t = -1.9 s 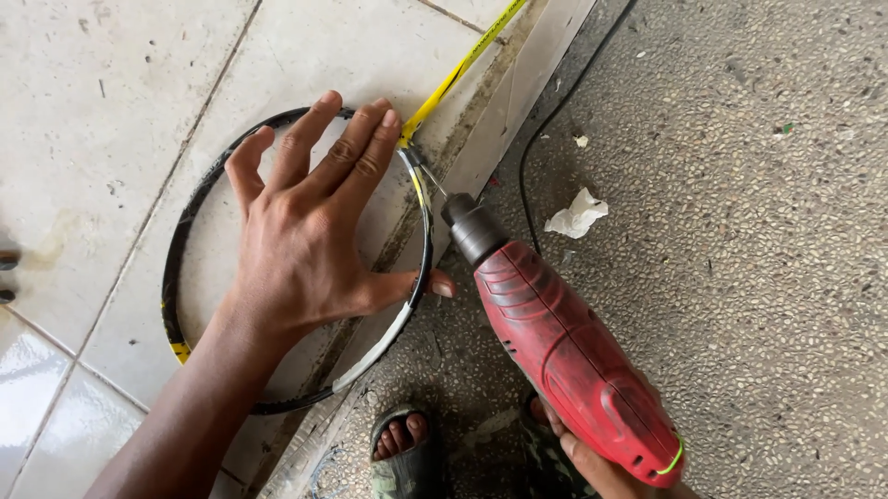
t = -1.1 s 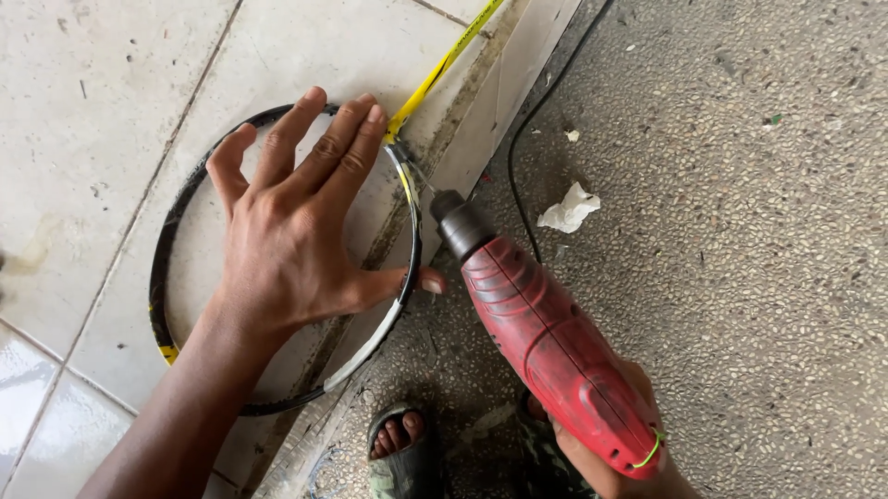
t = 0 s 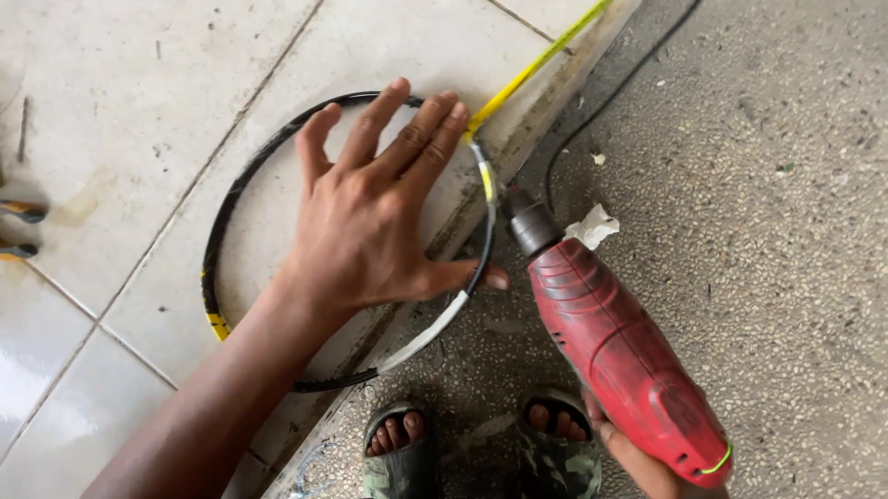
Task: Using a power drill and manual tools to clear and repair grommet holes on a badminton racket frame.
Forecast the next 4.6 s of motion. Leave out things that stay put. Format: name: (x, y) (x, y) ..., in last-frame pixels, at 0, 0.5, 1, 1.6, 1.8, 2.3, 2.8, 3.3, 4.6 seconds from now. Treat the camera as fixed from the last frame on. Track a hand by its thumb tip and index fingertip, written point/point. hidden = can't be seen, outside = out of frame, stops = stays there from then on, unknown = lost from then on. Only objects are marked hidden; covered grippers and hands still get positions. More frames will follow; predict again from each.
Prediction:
yellow and black badminton racket with blue grip: (469, 132) (468, 123) (464, 120) (482, 125) (487, 126) (492, 123) (490, 121) (489, 117) (482, 117)
red corded power drill: (613, 344) (650, 314) (665, 310) (639, 321) (673, 338) (648, 319) (646, 314) (659, 310) (683, 328)
left hand: (506, 284)/(462, 110) (512, 263)/(455, 98) (523, 256)/(446, 87) (517, 252)/(462, 90) (520, 254)/(465, 91) (523, 254)/(470, 88) (536, 256)/(470, 86) (543, 253)/(464, 80) (538, 256)/(461, 83)
right hand: (666, 378)/(643, 362) (625, 405)/(615, 390) (678, 467)/(660, 438) (599, 400)/(597, 329) (630, 427)/(620, 351) (602, 411)/(622, 283) (601, 386)/(622, 287) (664, 307)/(644, 293) (637, 413)/(629, 335)

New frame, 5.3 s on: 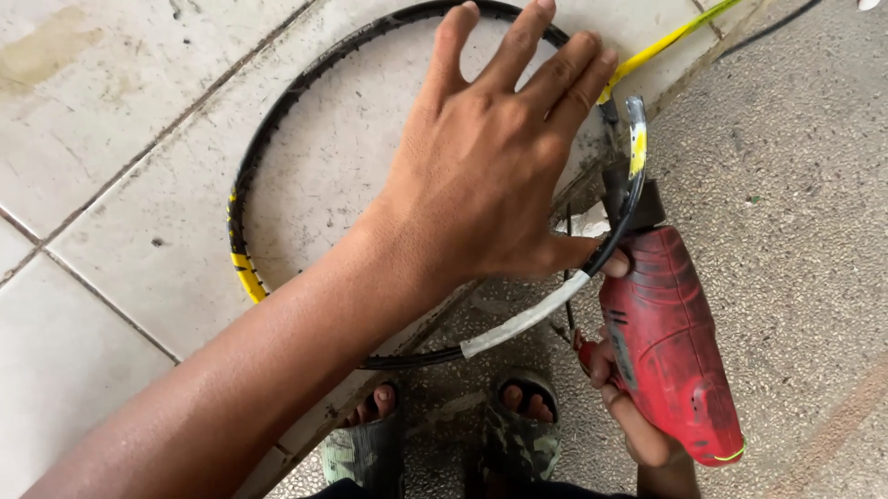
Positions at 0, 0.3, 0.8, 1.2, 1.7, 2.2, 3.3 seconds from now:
yellow and black badminton racket with blue grip: (606, 94) (604, 93) (615, 98) (597, 119) (417, 77) (363, 84) (363, 79)
red corded power drill: (665, 326) (685, 343) (684, 337) (745, 410) outside outside outside
left hand: (605, 255)/(604, 54) (608, 258)/(603, 48) (601, 251)/(611, 52) (590, 286)/(592, 83) (432, 337)/(403, 30) (405, 335)/(349, 40) (397, 318)/(341, 34)
right hand: (658, 345)/(653, 290) (633, 418)/(624, 373) (629, 412)/(618, 386) (688, 425)/(685, 369) (844, 425)/(830, 286) (532, 126)/(590, 62) outside

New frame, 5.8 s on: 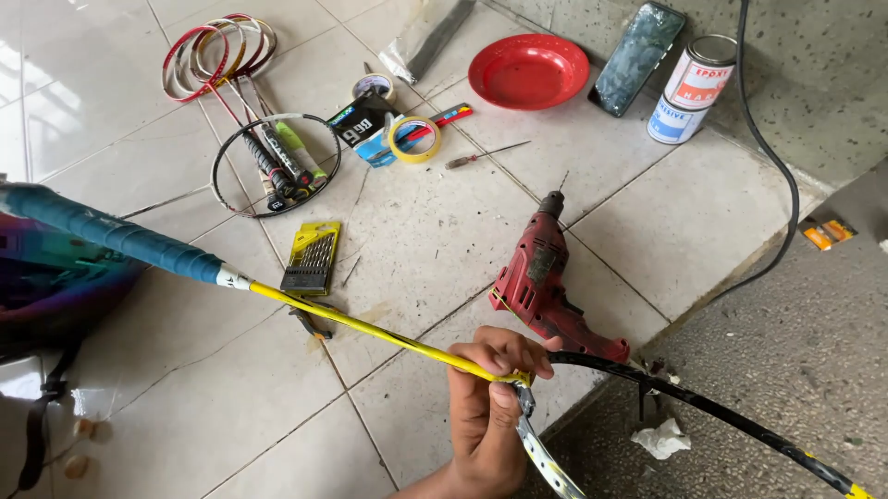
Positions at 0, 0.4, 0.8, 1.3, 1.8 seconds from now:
yellow and black badminton racket with blue grip: (519, 378) (554, 328) (542, 308) (535, 299) (422, 243)
left hand: (512, 383)/(503, 365) (546, 362)/(538, 337) (509, 329)/(503, 279) (492, 308)/(517, 295) (399, 266)/(414, 257)

